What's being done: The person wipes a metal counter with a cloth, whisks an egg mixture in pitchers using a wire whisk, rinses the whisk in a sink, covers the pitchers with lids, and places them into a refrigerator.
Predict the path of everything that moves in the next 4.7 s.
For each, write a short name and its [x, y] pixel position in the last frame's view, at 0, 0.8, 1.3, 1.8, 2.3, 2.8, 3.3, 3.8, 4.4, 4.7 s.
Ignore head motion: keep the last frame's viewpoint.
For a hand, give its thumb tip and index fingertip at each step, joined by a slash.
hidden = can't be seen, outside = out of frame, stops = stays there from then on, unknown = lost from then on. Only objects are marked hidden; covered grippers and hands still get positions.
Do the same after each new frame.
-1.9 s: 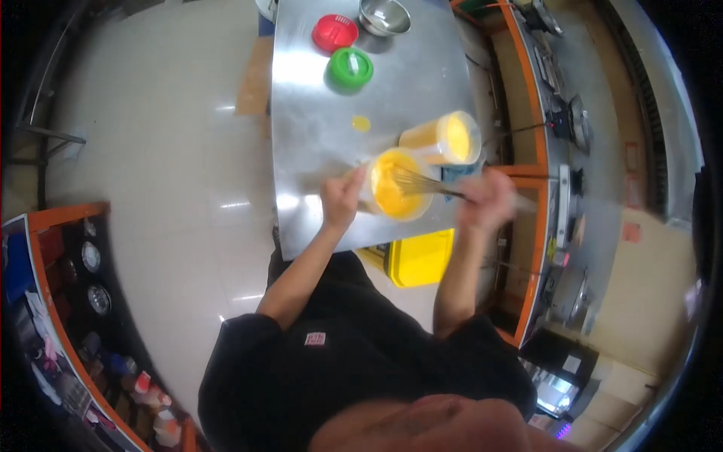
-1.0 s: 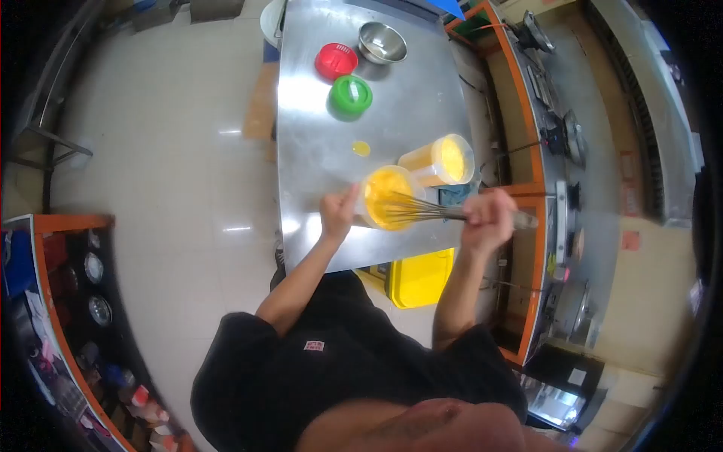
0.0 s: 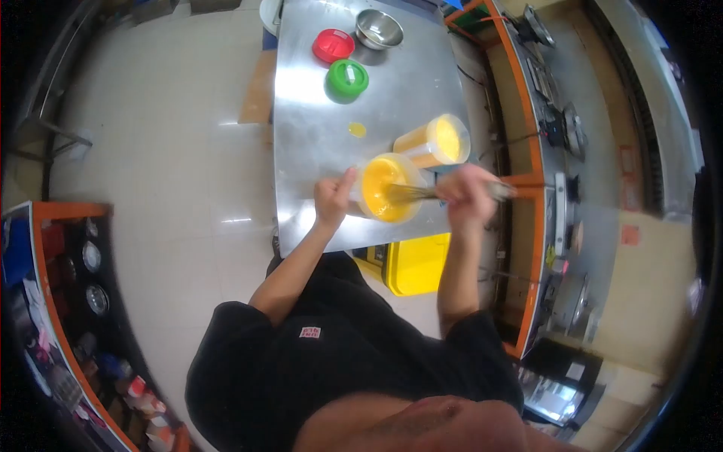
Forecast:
wire whisk: [432, 193] [436, 181] [438, 177] [444, 172] [424, 172] [408, 170] [399, 170] [397, 171] [410, 164] [410, 164]
clear pitcher of egg mixture: [384, 189] [385, 179] [386, 176] [390, 170] [379, 171] [377, 164] [376, 164] [379, 167] stops
left hand: [351, 170]/[348, 196] [353, 156]/[350, 178] [356, 148]/[355, 170] [359, 150]/[353, 176] [356, 147]/[355, 168] [350, 147]/[348, 173] [350, 154]/[348, 179] [358, 159]/[355, 181] [357, 159]/[354, 179] [358, 158]/[358, 176]
right hand: [470, 170]/[468, 193] [472, 148]/[475, 174] [482, 145]/[474, 162] [485, 143]/[477, 170] [453, 139]/[451, 159] [429, 144]/[428, 166] [410, 148]/[404, 170] [403, 150]/[403, 171] [434, 138]/[433, 157] [441, 133]/[446, 155]

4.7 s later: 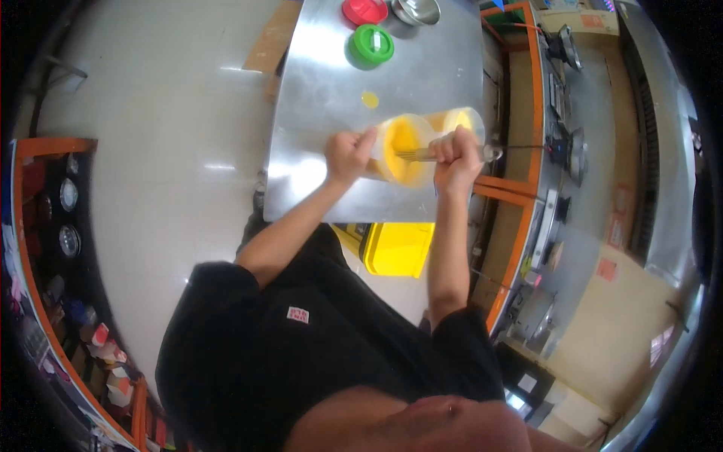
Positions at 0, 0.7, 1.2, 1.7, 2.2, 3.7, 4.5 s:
wire whisk: [432, 154] [465, 163] [508, 168] [501, 180] [507, 174] [497, 138] [483, 136]
left hand: [373, 132]/[368, 151] [375, 128]/[372, 141] [388, 135]/[383, 150] [372, 128]/[380, 146] [309, 149]/[307, 139] [454, 143]/[446, 130] [452, 142]/[442, 134]
right hand: [473, 131]/[472, 155] [532, 148]/[518, 176] [592, 171]/[570, 197] [569, 183]/[549, 205] [583, 207]/[568, 220] [532, 123]/[527, 134] [503, 121]/[502, 135]

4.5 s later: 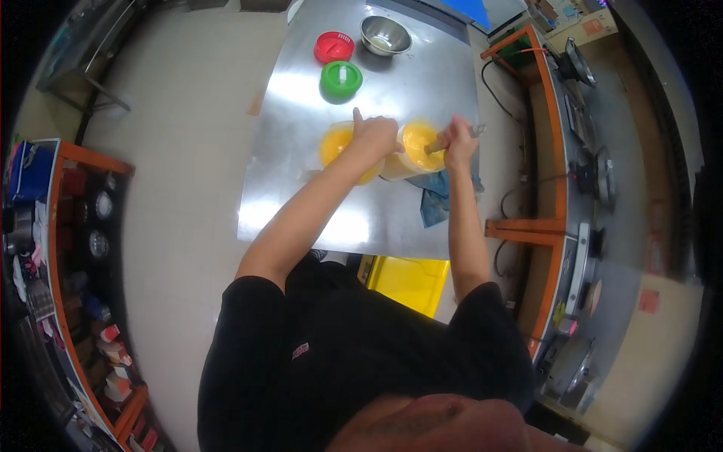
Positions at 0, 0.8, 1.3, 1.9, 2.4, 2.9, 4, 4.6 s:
left hand: [400, 150]/[389, 143] [248, 156]/[257, 154] [237, 149]/[235, 134] [404, 427]/[403, 422] [451, 432]/[450, 425] [387, 392]/[379, 385] [362, 431]/[351, 424] [386, 420]/[378, 413]
right hand: [455, 115]/[457, 130] [447, 122]/[454, 125] [401, 381]/[399, 378] [293, 436]/[292, 434] outside [492, 451]/[491, 449] [516, 438]/[518, 439] [479, 449]/[481, 451]

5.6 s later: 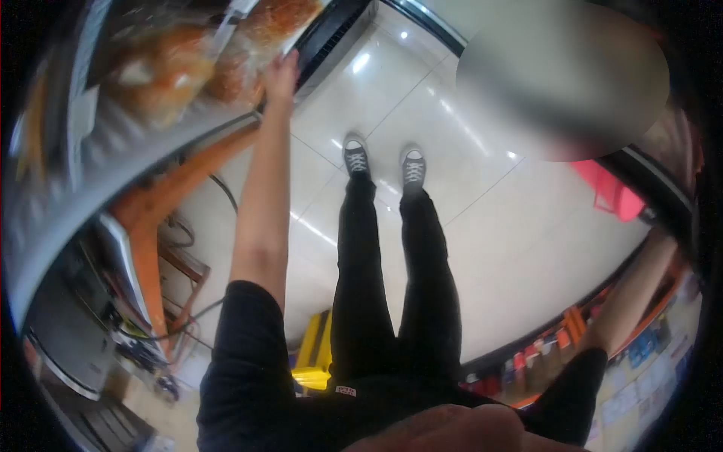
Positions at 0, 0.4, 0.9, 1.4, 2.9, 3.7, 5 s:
plastic bag of orange food: [282, 20] [238, 34] [265, 28] [225, 82] [215, 99] hidden hidden
left hand: [294, 54]/[288, 55] [256, 17]/[268, 16] [243, 32]/[244, 26] [222, 98]/[225, 114] [351, 375]/[351, 371] [411, 435]/[409, 431] [357, 443]/[356, 441]
right hand: [669, 165]/[662, 140] [454, 138]/[448, 140] [287, 10]/[289, 12] [227, 71]/[223, 61] unknown

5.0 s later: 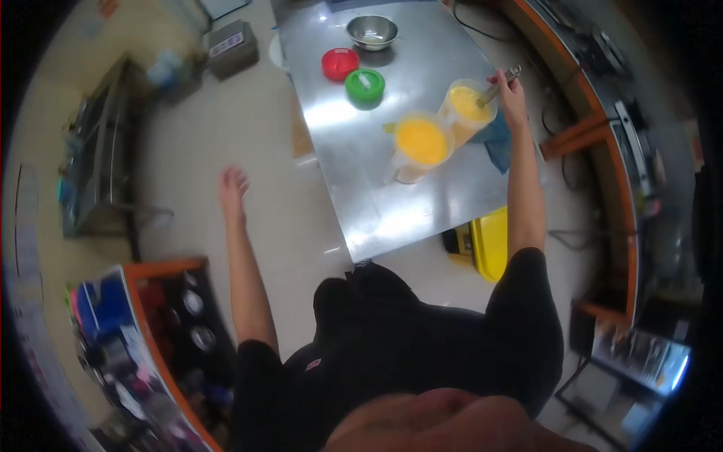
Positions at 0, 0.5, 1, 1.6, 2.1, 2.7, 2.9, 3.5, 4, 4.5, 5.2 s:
wire whisk: [495, 89] [501, 59] [488, 50] [506, 55] [516, 64] [299, 42] [183, 122] [99, 168] [88, 161] [98, 172] hidden
steel mixing bowl: [372, 33] [372, 33] [380, 31] [384, 23] [400, 38] [277, 45] [171, 120] [95, 169] [67, 164] [82, 163] [91, 155]
left hand: [232, 172]/[232, 166] [350, 31]/[336, 34] [366, 31]/[361, 24] [362, 27]/[358, 19] [378, 45]/[367, 32] [271, 63]/[265, 60] [182, 133]/[174, 134] [112, 174]/[113, 185] [80, 168]/[83, 179] [93, 172]/[94, 178] [104, 171]/[102, 174]
right hand: [496, 74]/[494, 73] [550, 34]/[541, 37] [527, 32]/[524, 33] [535, 40]/[537, 41] [560, 50]/[557, 50] [328, 35]/[333, 31] [191, 126]/[195, 118] [106, 171]/[103, 165] [87, 153]/[85, 144] [116, 132]/[122, 124] [142, 177]/[152, 176]

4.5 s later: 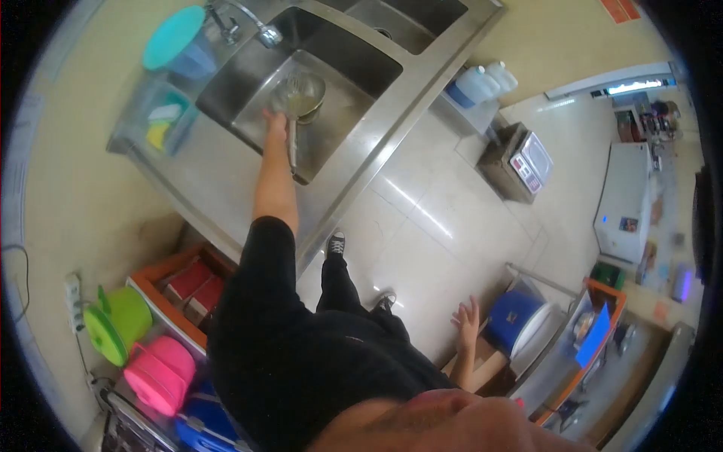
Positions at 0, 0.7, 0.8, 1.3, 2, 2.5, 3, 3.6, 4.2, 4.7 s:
steel mixing bowl: [298, 97] [344, 138] [344, 138] hidden hidden hidden hidden hidden hidden hidden
red pitcher lid: [516, 406] [516, 406] [516, 406] [516, 406] [517, 407] [516, 408] [510, 412] [512, 438] outside outside
green pitcher lid: [504, 419] [504, 419] [504, 419] [504, 419] [505, 420] outside outside outside stops
left hand: [285, 110]/[268, 108] [307, 140]/[294, 131] [317, 162]/[304, 151] [498, 328]/[504, 320] [513, 417]/[529, 411] [520, 419]/[527, 411] [526, 416]/[517, 418] [527, 437]/[518, 443] outside outside
right hand: [462, 308]/[473, 296] [418, 390]/[421, 387] [400, 404]/[401, 401] [437, 431]/[437, 430] [503, 421]/[508, 422] outside outside outside stops

